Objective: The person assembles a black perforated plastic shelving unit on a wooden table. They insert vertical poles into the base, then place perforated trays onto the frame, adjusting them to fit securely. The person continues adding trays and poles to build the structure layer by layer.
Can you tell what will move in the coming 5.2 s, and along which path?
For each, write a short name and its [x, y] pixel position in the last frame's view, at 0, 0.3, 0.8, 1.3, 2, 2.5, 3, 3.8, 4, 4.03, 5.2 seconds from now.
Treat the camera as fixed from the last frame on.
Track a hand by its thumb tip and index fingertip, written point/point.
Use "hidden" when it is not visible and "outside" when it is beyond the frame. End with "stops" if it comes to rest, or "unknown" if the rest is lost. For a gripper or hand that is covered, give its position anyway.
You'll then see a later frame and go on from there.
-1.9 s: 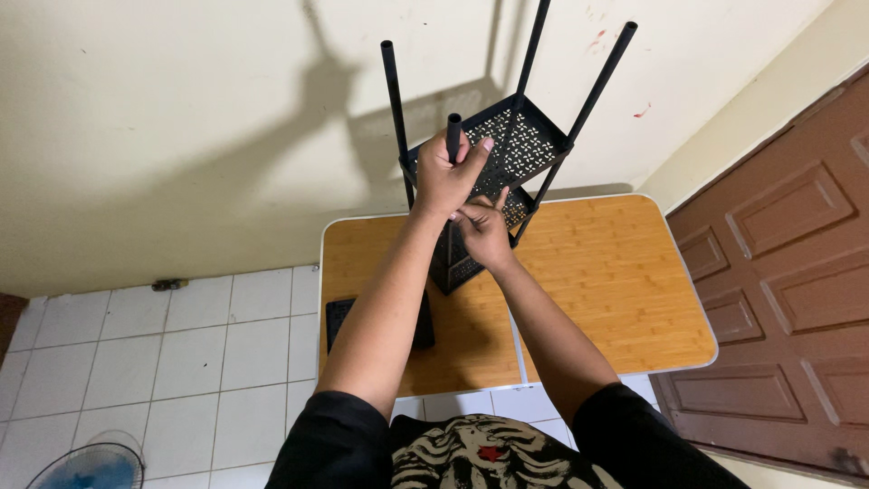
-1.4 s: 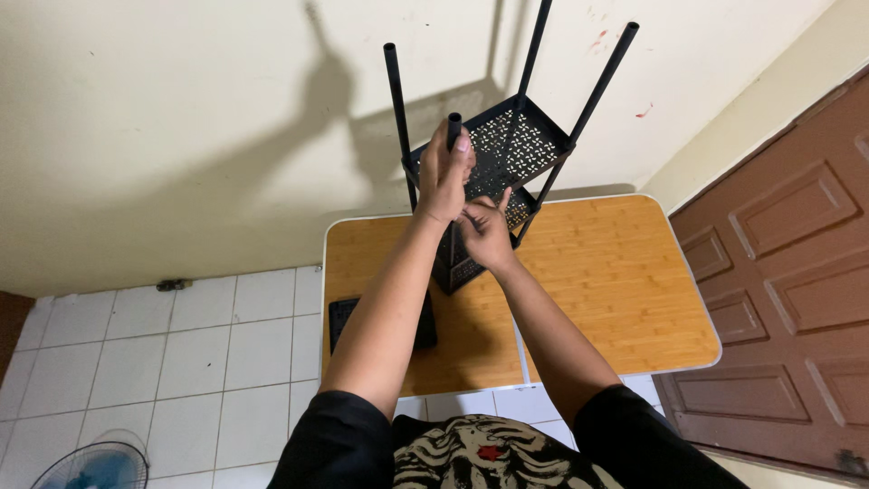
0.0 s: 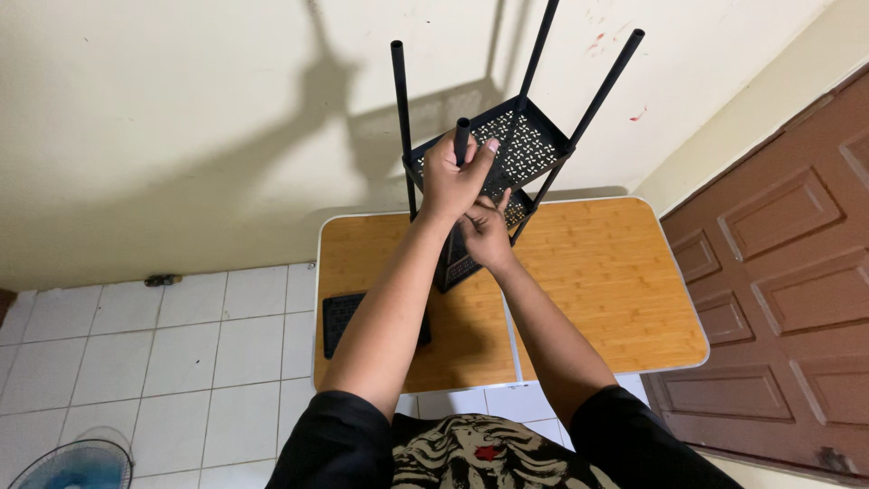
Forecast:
left hand: [494, 142]/[467, 163] [494, 143]/[462, 169] [462, 127]/[474, 125] [467, 125]/[477, 128] [505, 140]/[470, 160] [463, 125]/[480, 147] [463, 126]/[479, 137] [505, 141]/[482, 169] [474, 138]/[491, 147] [475, 137]/[491, 143] [499, 133]/[474, 158]

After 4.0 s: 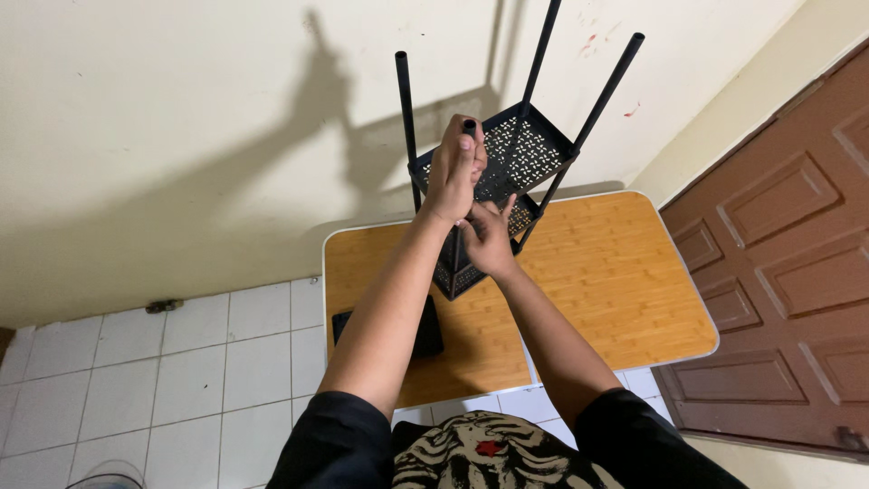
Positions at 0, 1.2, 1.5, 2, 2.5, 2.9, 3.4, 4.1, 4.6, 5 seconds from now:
black plastic pole: [464, 160] [457, 156] [455, 156] [452, 156] [448, 160] [452, 163] [452, 162] [438, 160] stops
left hand: [465, 141]/[482, 145] [490, 135]/[467, 161] [485, 132]/[470, 165] [450, 127]/[467, 140] [466, 137]/[466, 150] [475, 136]/[469, 166] [444, 133]/[459, 153] [435, 136]/[451, 148] [458, 137]/[449, 160] [464, 133]/[450, 162]

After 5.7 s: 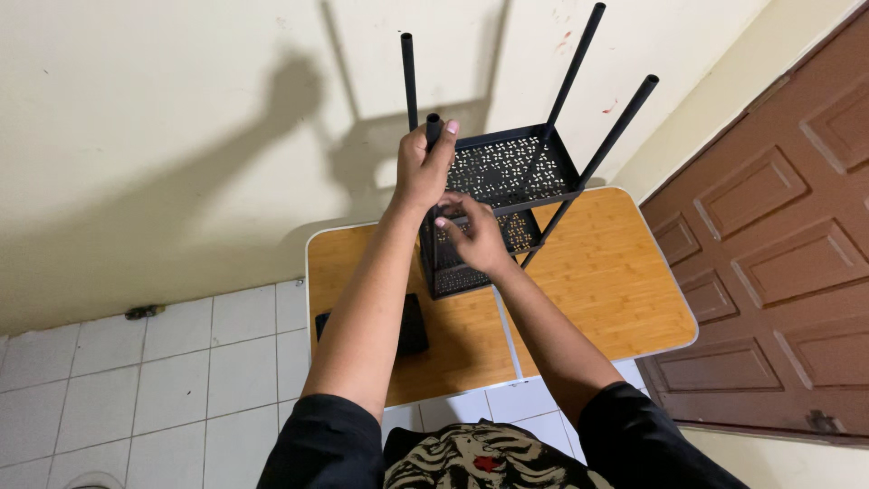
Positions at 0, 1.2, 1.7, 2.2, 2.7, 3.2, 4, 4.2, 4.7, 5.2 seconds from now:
black plastic shelving unit: [496, 193] [492, 202] [489, 202] [489, 197] [488, 188] [483, 225] stops
black plastic pole: [430, 155] [413, 149] [411, 148] [417, 142] [426, 131] [426, 170] stops
left hand: [454, 124]/[446, 156] [424, 127]/[419, 151] [421, 125]/[419, 146] [425, 109]/[423, 134] [427, 107]/[418, 106] [403, 131]/[399, 128] [315, 194]/[313, 191] [281, 218]/[279, 216] [269, 228]/[272, 223] [277, 240]/[283, 235]
right hand: [437, 221]/[440, 200] [569, 109]/[591, 134] [572, 111]/[593, 132] [562, 103]/[583, 115] [557, 122]/[590, 90] [546, 156]/[590, 124] [430, 202]/[433, 175] [422, 204]/[428, 177] [407, 230]/[416, 194] [398, 232]/[411, 212]

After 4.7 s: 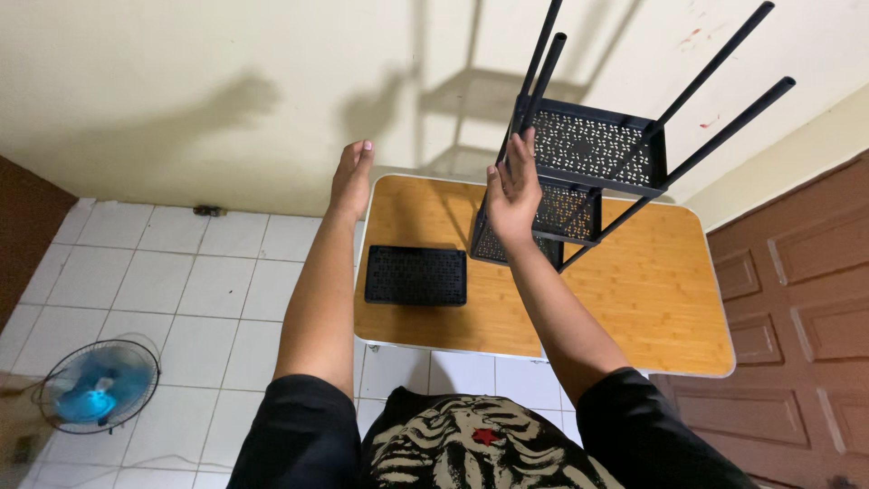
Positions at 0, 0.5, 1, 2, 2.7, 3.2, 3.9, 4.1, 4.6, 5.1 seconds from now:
black perforated tray: [415, 276] [415, 276] [415, 276] [415, 276] [415, 276] [434, 266] [436, 266] [435, 255] [415, 210] [388, 136]
left hand: [370, 136]/[368, 136] [373, 150]/[374, 151] [369, 163]/[368, 162] [382, 167]/[394, 171] [389, 196]/[395, 200] [384, 233]/[385, 245] [400, 275]/[390, 268] [396, 260]/[381, 254] [360, 217]/[350, 205] [321, 150]/[311, 130]
right hand: [496, 170]/[515, 136] [485, 171]/[498, 158] [483, 171]/[482, 166] [504, 182]/[495, 182] [515, 206]/[506, 205] [494, 236]/[492, 240] [486, 250]/[485, 251] [484, 244]/[485, 247] [471, 206]/[474, 205] [469, 156]/[474, 138]

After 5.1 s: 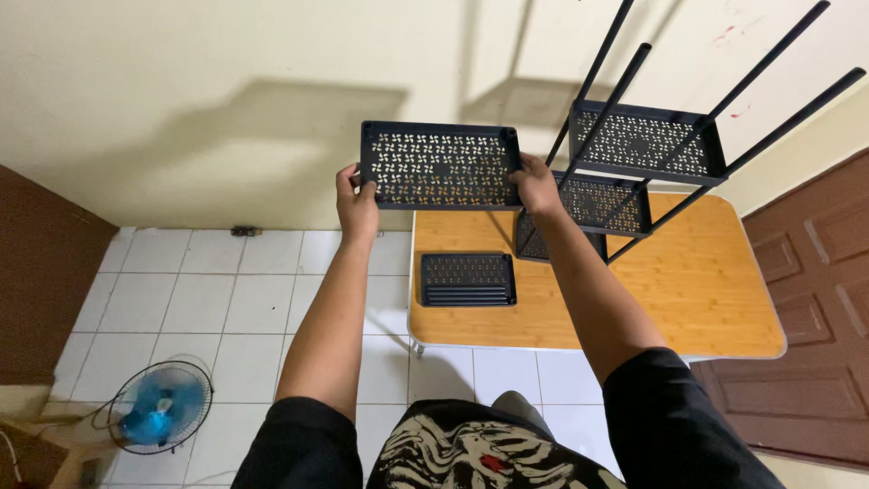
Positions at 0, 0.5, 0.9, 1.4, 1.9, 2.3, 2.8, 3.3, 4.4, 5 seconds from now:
black perforated tray: [441, 167] [411, 91] [410, 52] [413, 11] outside outside outside outside outside outside
left hand: [371, 182]/[360, 163] [330, 115]/[312, 88] [320, 92]/[293, 65] [310, 65]/[276, 30] outside outside outside outside outside outside
right hand: [513, 176]/[516, 157] [504, 101]/[501, 65] [500, 54]/[501, 11] outside outside outside outside outside outside outside

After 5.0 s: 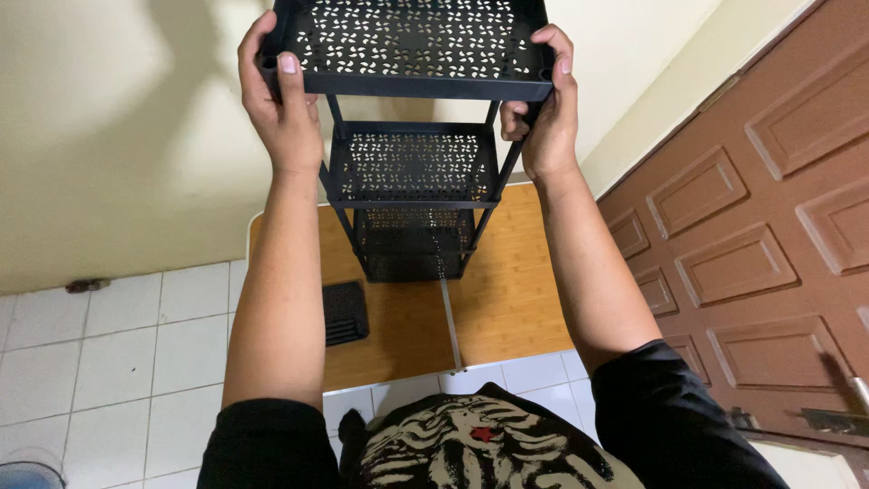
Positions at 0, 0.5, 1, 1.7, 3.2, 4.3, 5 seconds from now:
black perforated tray: [411, 37] [404, 40] [402, 40] [400, 47] [390, 52] [382, 47] [378, 45]
left hand: [287, 48]/[272, 18] [285, 45]/[271, 11] [304, 47]/[267, 7] [302, 59]/[268, 19] [272, 73]/[193, 33] [502, 128]/[517, 107] [505, 127]/[518, 112]
right hand: [572, 55]/[531, 41] [557, 58]/[524, 40] [543, 77]/[523, 48] [573, 89]/[515, 68] [533, 90]/[510, 104] [538, 102]/[508, 113] [536, 101]/[509, 114]

